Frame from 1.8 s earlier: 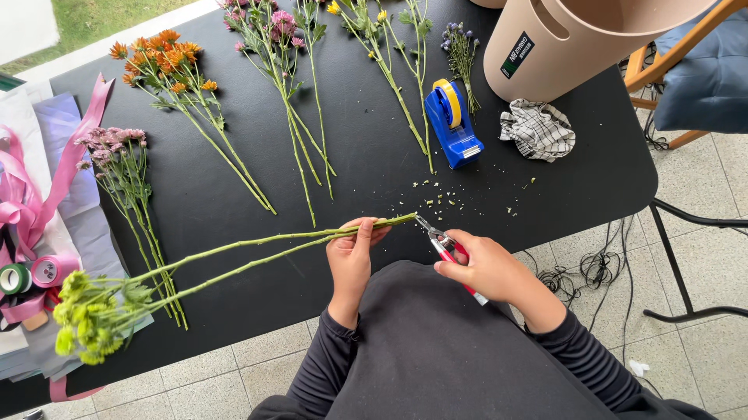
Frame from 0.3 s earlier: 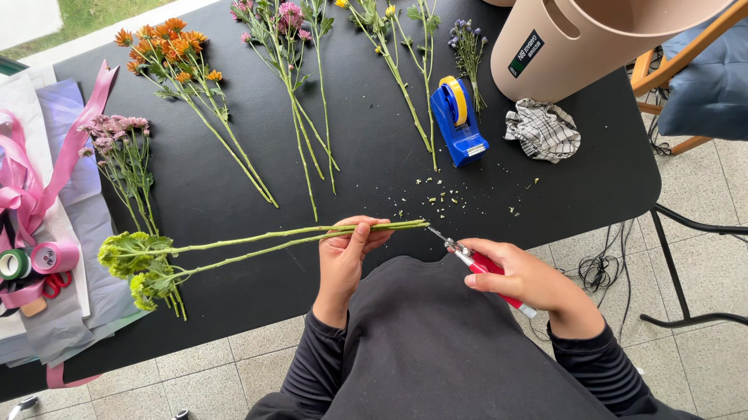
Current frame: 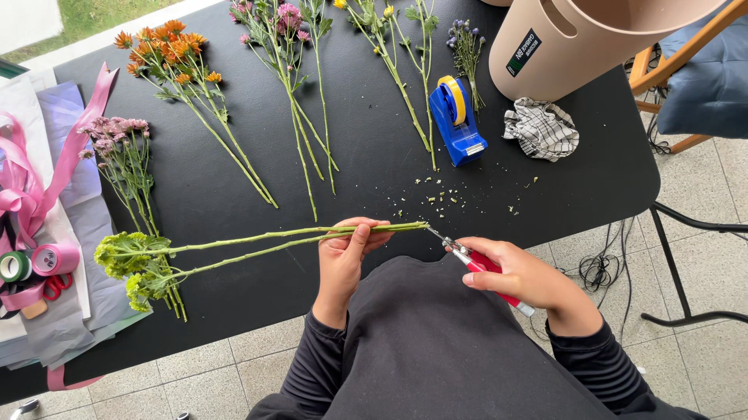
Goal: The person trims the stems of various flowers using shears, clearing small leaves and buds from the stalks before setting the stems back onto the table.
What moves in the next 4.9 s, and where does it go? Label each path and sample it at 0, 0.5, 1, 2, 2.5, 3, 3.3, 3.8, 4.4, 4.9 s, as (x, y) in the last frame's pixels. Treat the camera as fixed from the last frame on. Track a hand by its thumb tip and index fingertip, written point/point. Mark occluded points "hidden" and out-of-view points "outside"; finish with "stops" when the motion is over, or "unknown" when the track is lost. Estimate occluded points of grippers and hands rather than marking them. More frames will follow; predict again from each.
red-handled pruning shears: (477, 261) (455, 238) (459, 252) (439, 234) (436, 253) stops
green chrysanthemum stems: (251, 247) (217, 282) (220, 272) (211, 320) (263, 258) (268, 258) (268, 256) (264, 252) (245, 252) (244, 257)
right hand: (464, 282)/(449, 251) (441, 251)/(461, 236) (449, 268)/(446, 246) (424, 248)/(444, 231) (423, 271)/(420, 233) (423, 263)/(416, 229) (420, 260)/(414, 228) (422, 266)/(418, 231) (427, 261)/(421, 232) (425, 259)/(419, 233)

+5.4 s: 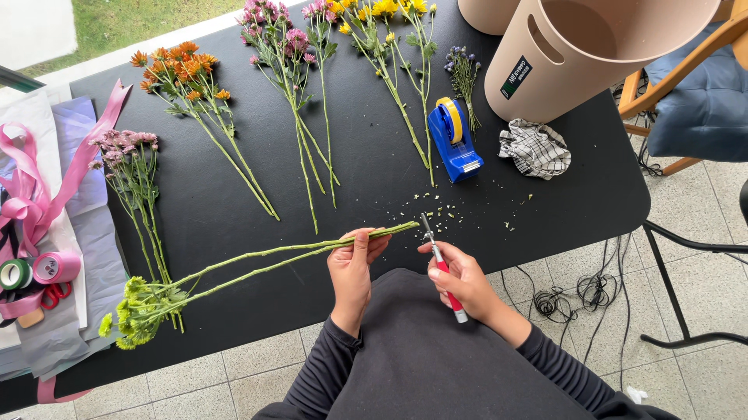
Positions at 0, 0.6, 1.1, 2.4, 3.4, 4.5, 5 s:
red-handled pruning shears: (441, 265) (448, 269) (438, 251) (328, 276) (301, 274) (277, 288) (267, 295)
green chrysanthemum stems: (251, 264) (265, 264) (248, 264) (197, 145) (189, 153) stops
bunch of pale pink flowers: (144, 218) (144, 218) (144, 218) (144, 218) (139, 222) (164, 221) (164, 221)
pale pink flower stem: hidden hidden hidden hidden hidden (116, 228) (88, 242)
left hand: (362, 231)/(374, 230) (366, 233)/(378, 233) (354, 232)/(367, 233) (243, 187)/(234, 213) (150, 234)/(156, 235) (134, 246)/(148, 236) (109, 245)/(124, 254)
right hand: (429, 273)/(421, 250) (434, 282)/(436, 245) (424, 260)/(439, 230) (315, 281)/(328, 271) (285, 280)/(304, 260) (258, 299)/(275, 267) (254, 301)/(257, 278)

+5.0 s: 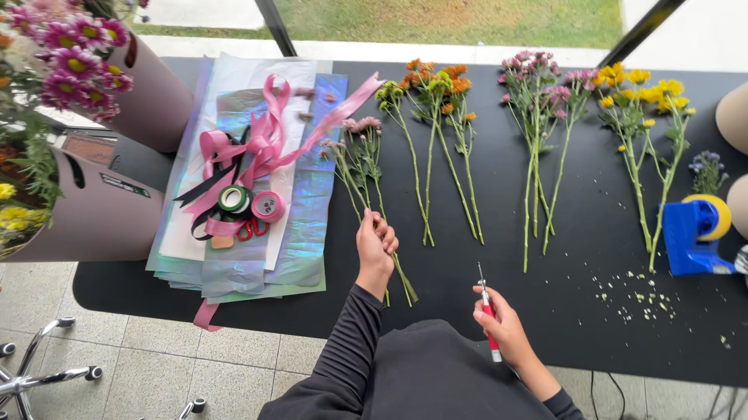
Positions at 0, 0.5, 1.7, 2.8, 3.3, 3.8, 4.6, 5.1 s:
red-handled pruning shears: (487, 312) (547, 329) (638, 310) (721, 358) (708, 370) (726, 375) (721, 368) (717, 362)
pale pink flower stem: (354, 198) (431, 208) (551, 299) (557, 278) (596, 290) (581, 276) (586, 280) (586, 285)
left hand: (367, 208)/(378, 221) (472, 226)/(476, 231) (627, 292)/(623, 285) (613, 287)/(607, 279) (693, 312)/(697, 309) (663, 298)/(668, 304) (657, 299)/(666, 307) (653, 298)/(662, 307)
right hand: (477, 313)/(473, 291) (540, 325)/(536, 296) (652, 292)/(629, 291) (715, 359)/(688, 330) (706, 379)/(673, 346) (729, 389)/(698, 353) (715, 379)/(690, 338) (710, 368)/(687, 333)

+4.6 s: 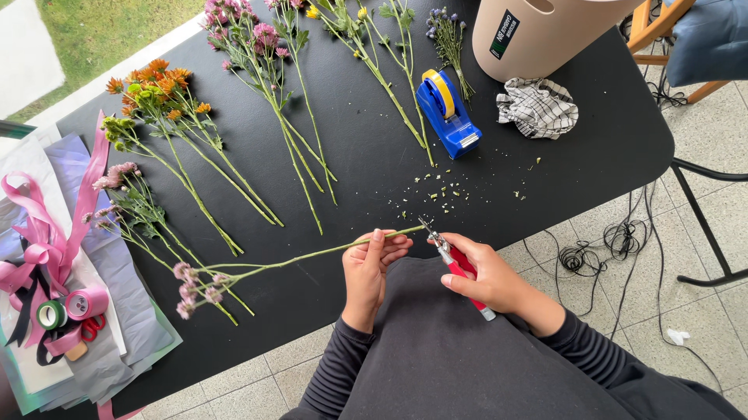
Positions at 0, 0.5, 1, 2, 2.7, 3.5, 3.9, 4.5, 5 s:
red-handled pruning shears: (456, 262) (448, 260) (459, 264) (458, 265) (433, 252) (452, 231) (461, 232) stops
pale pink flower stem: (298, 258) (305, 260) (294, 259) (255, 247) (260, 314) (316, 258) (325, 246) (330, 240) (325, 238)
left hand: (378, 231)/(395, 231) (379, 230)/(396, 230) (370, 229)/(387, 229) (373, 232)/(387, 236) (385, 222)/(391, 218) (418, 205)/(427, 203) stops
right hand: (443, 281)/(434, 242) (436, 274)/(425, 242) (452, 285)/(445, 247) (453, 289)/(444, 250) (418, 244)/(414, 240) (439, 214)/(442, 222) (446, 228)/(451, 230) (454, 238)/(456, 226) (451, 239)/(452, 226)

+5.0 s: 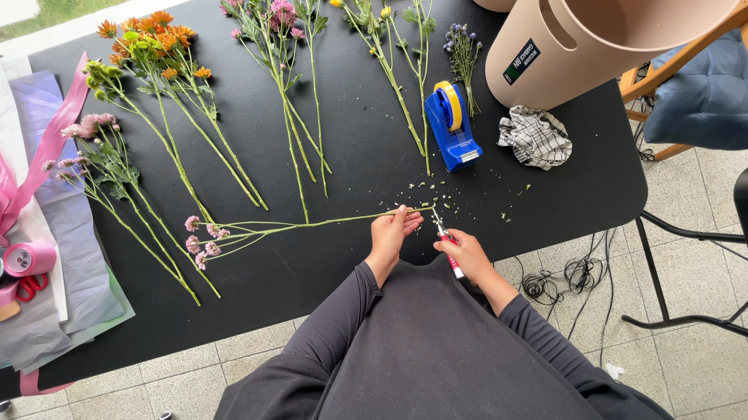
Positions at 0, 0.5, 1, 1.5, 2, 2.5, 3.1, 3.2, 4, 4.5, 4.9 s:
red-handled pruning shears: (448, 243) (454, 232) (451, 243) (450, 250) (443, 253) (448, 244) (437, 255) (437, 256) (444, 238) (405, 236) (366, 254)
pale pink flower stem: (310, 225) (283, 221) (285, 207) (283, 188) (249, 223) (249, 212) (282, 216) (286, 217) (218, 175) (141, 172) (143, 149)
left hand: (404, 205)/(414, 209) (404, 205)/(413, 208) (392, 206)/(401, 211) (391, 214)/(399, 220) (390, 211)/(399, 213) (384, 211)/(393, 214) (385, 209)/(398, 214) (386, 209)/(398, 213) (338, 235)/(341, 238) (237, 250)/(235, 249) (214, 227)/(208, 220)
right hand: (435, 245)/(437, 233) (443, 235)/(447, 230) (444, 265)/(449, 227) (450, 270)/(449, 229) (438, 240)/(416, 248) (435, 244)/(429, 228) (422, 266)/(423, 229) (423, 265)/(422, 229) (426, 241)/(436, 231) (392, 241)/(401, 235) (351, 257)/(363, 251)

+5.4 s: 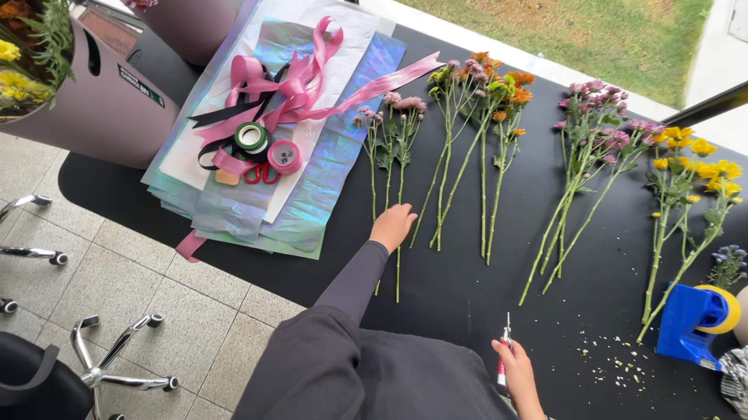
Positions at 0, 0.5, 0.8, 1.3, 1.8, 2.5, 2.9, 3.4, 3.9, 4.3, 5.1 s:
red-handled pruning shears: (505, 349) (483, 313) (461, 319) (433, 327) (454, 328) (558, 380) (597, 383) (603, 383) (628, 407) outside outside
pale pink flower stem: (373, 187) (371, 190) (371, 189) (386, 195) (387, 221) (492, 331) (549, 365) (545, 353) (546, 341) (565, 341) (575, 339)
left hand: (415, 214)/(408, 220) (376, 240)/(374, 242) (372, 219)/(379, 227) (403, 225)/(411, 214) (433, 260)/(421, 249) (559, 344)/(539, 338) (625, 376)/(620, 362) (621, 369)/(613, 359) (609, 359)/(602, 351) (619, 366)/(614, 357) (621, 370)/(618, 363)
right hand: (496, 342)/(498, 340) (471, 308)/(474, 315) (450, 314)/(454, 309) (419, 342)/(432, 296) (432, 335)/(466, 289) (563, 373)/(566, 348) (610, 376)/(595, 363) (612, 373)/(598, 371) (625, 401)/(616, 392) outside/(629, 406) outside/(628, 412)

